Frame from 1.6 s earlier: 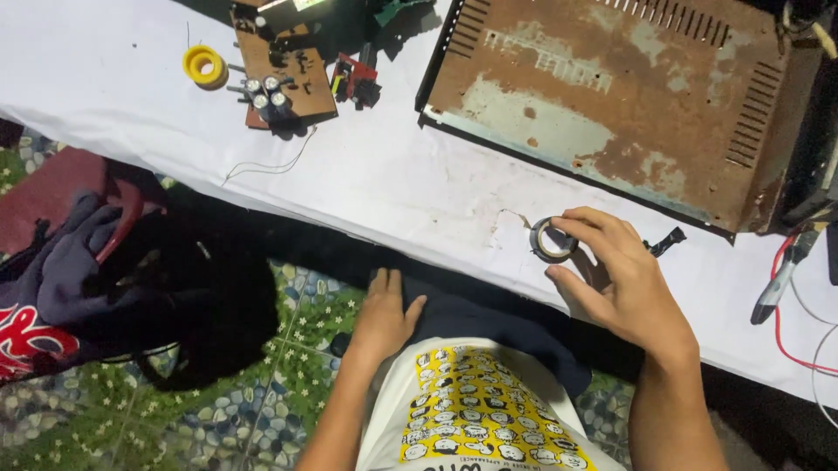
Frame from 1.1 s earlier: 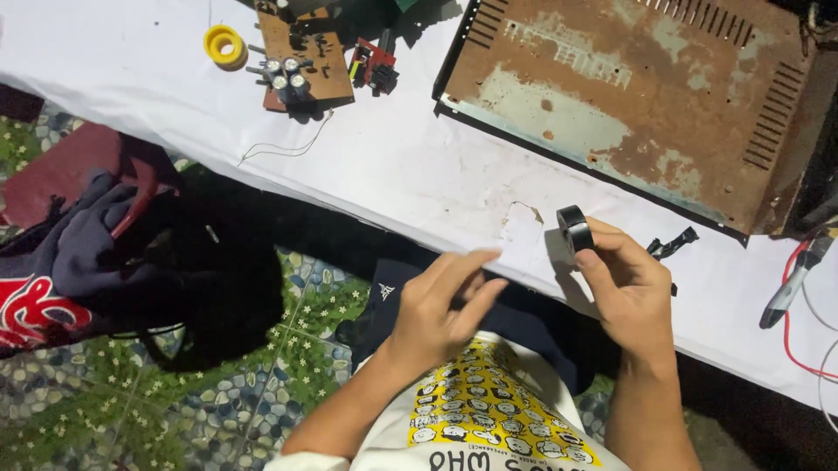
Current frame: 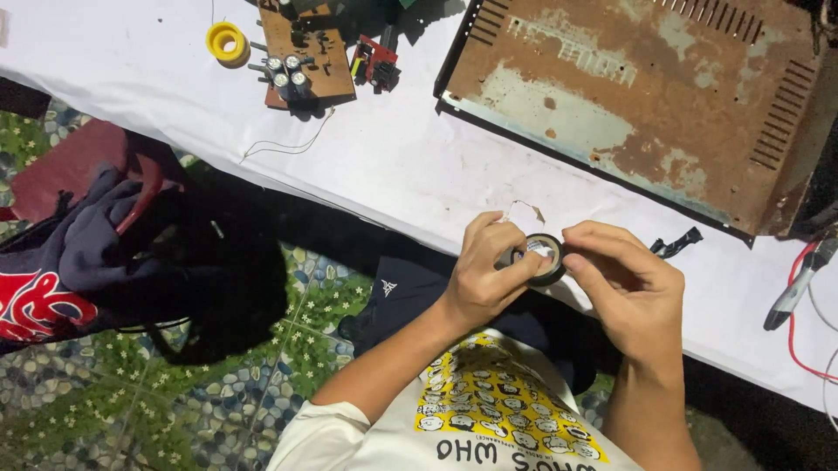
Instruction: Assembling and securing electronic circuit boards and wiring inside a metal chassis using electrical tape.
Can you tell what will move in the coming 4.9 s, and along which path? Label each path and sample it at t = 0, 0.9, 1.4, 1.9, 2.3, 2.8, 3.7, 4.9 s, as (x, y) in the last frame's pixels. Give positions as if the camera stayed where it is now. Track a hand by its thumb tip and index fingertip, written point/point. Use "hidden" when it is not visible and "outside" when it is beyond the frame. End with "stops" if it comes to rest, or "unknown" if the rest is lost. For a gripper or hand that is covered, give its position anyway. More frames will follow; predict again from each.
roll of black electrical tape: (542, 259) (534, 257) (542, 259) (535, 254) (536, 257) (537, 257) (552, 279) (582, 253)
left hand: (548, 262)/(536, 259) (543, 256)/(531, 257) (549, 264)/(529, 266) (539, 251)/(525, 264) (544, 248)/(528, 265) (540, 244)/(523, 263) (584, 315)/(549, 293) (627, 246)/(622, 210)
right hand: (567, 261)/(573, 240) (565, 247)/(560, 250) (585, 259)/(578, 263) (558, 260)/(586, 244) (558, 255)/(559, 238) (575, 258)/(563, 264) (753, 294)/(762, 279) (611, 261)/(626, 230)

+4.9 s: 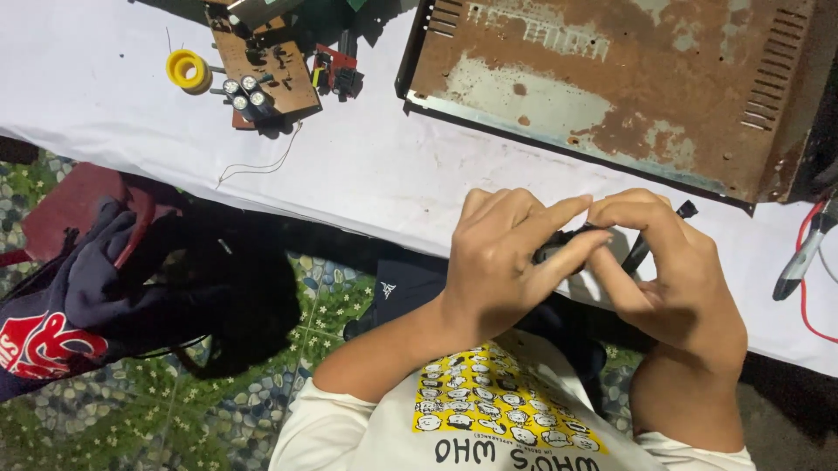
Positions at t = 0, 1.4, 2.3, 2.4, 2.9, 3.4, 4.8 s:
roll of black electrical tape: (553, 249) (524, 210) (556, 261) (545, 260) (554, 230) (614, 215) (657, 222)
left hand: (599, 237)/(589, 201) (564, 254)/(579, 240) (434, 187)/(435, 175) (424, 183)/(425, 172) (434, 191)/(436, 184) (412, 212)/(350, 170) (578, 229)/(591, 209)
right hand: (594, 251)/(602, 218) (546, 271)/(571, 210) (539, 275)/(549, 273) (545, 273)/(541, 273) (544, 236)/(556, 245) (588, 234)/(605, 228) (637, 243)/(644, 240)

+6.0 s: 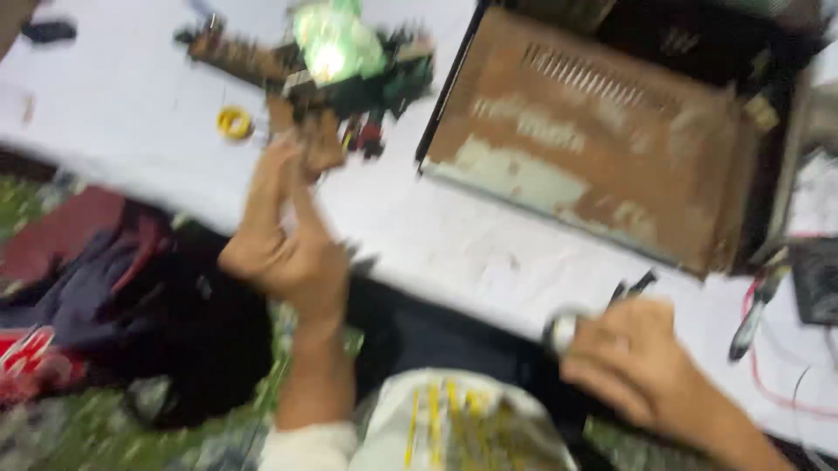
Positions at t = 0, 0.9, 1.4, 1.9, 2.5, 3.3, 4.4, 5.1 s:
roll of black electrical tape: (567, 335) (535, 283) stops
strip of black electrical tape: hidden (545, 222) (540, 205) (539, 58) (523, 36) hidden (524, 47) (530, 40)
left hand: (298, 167)/(288, 144) (539, 216)/(551, 198) (469, 185)/(474, 203) (506, 116)/(496, 76) (516, 66)/(510, 32) (521, 59)/(506, 25) (502, 42)/(504, 39) (517, 40)/(501, 25)
right hand: (571, 376)/(569, 356) (533, 246)/(537, 238) (558, 220)/(557, 213) (559, 46)/(564, 49) (536, 23)/(547, 37) (526, 26)/(534, 36) (533, 39)/(534, 40) (544, 34)/(543, 35)

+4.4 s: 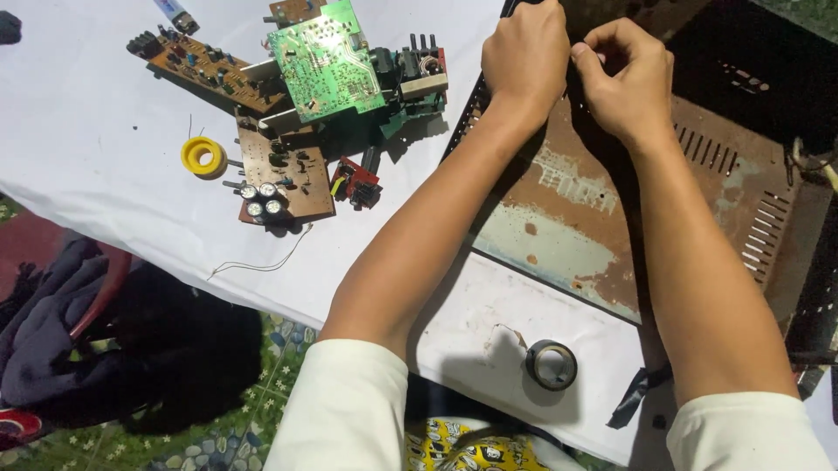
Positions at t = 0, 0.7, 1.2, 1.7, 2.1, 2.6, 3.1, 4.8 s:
strip of black electrical tape: (572, 59) (582, 52) (585, 50) (598, 54) (597, 67) (601, 66) (600, 60) (587, 59)
left hand: (543, 47)/(546, 45) (564, 48)/(546, 24) (556, 32)/(559, 37) (561, 29)/(562, 30) (551, 37)/(552, 40) (545, 48)/(545, 66) (549, 34)/(554, 48) (539, 41)/(542, 49)
right hand: (585, 51)/(587, 52) (602, 48)/(601, 50) (608, 52)/(610, 53) (619, 64)/(620, 46) (629, 74)/(632, 70) (645, 79)/(647, 83) (647, 71)/(646, 79) (640, 65)/(639, 69)

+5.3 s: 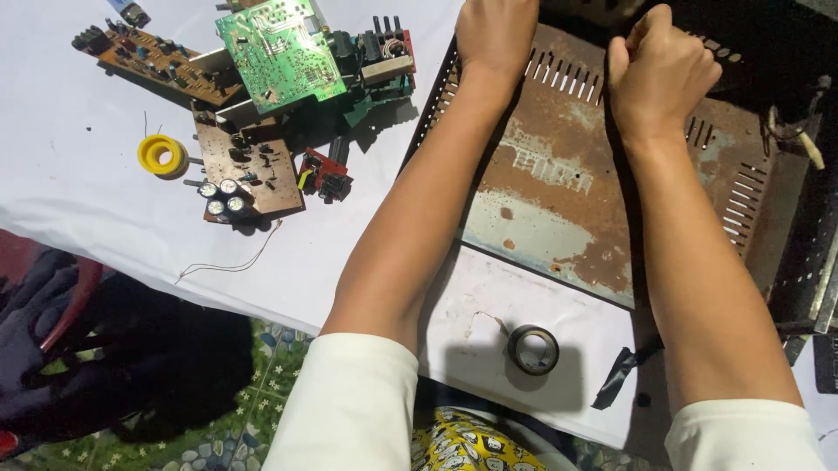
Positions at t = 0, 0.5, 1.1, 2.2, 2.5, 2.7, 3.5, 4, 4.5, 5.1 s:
left hand: outside/(512, 11) (531, 13)/outside (309, 290)/(307, 283) (346, 342)/(350, 356) (346, 350)/(351, 368) (343, 356)/(347, 375) (410, 328)/(396, 366) (552, 44)/(540, 79) (535, 24)/(521, 15) (519, 22)/(522, 35)
right hand: (629, 39)/(642, 39) (577, 38)/(574, 22) (565, 58)/(542, 22) (531, 24)/(535, 10) (535, 10)/(535, 13) (537, 6)/(543, 5) outside/(564, 0) (587, 16)/(585, 3) (606, 31)/(597, 17) (596, 47)/(591, 24)

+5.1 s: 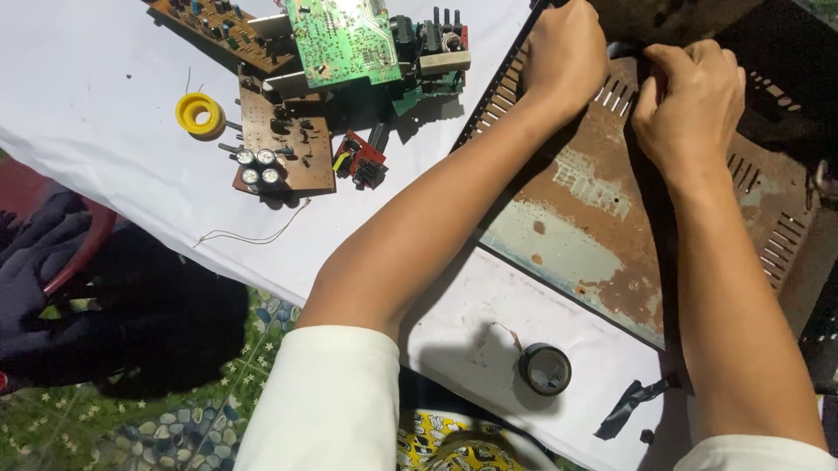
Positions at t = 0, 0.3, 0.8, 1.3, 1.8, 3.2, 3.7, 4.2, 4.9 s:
strip of black electrical tape: (626, 50) (625, 49) (628, 50) (630, 51) (609, 54) (623, 47) hidden hidden hidden
left hand: (583, 38)/(583, 52) (587, 27)/(594, 28) (619, 48)/(600, 38) (608, 23)/(597, 25) (605, 20)/(599, 31) (538, 15)/(528, 21) unknown
right hand: (657, 76)/(657, 51) (655, 75)/(653, 52) (656, 77)/(655, 53) (653, 79)/(647, 62) (645, 79)/(634, 54) (667, 66)/(652, 54) (660, 67)/(652, 44) (661, 67)/(654, 38) (642, 67)/(628, 43)

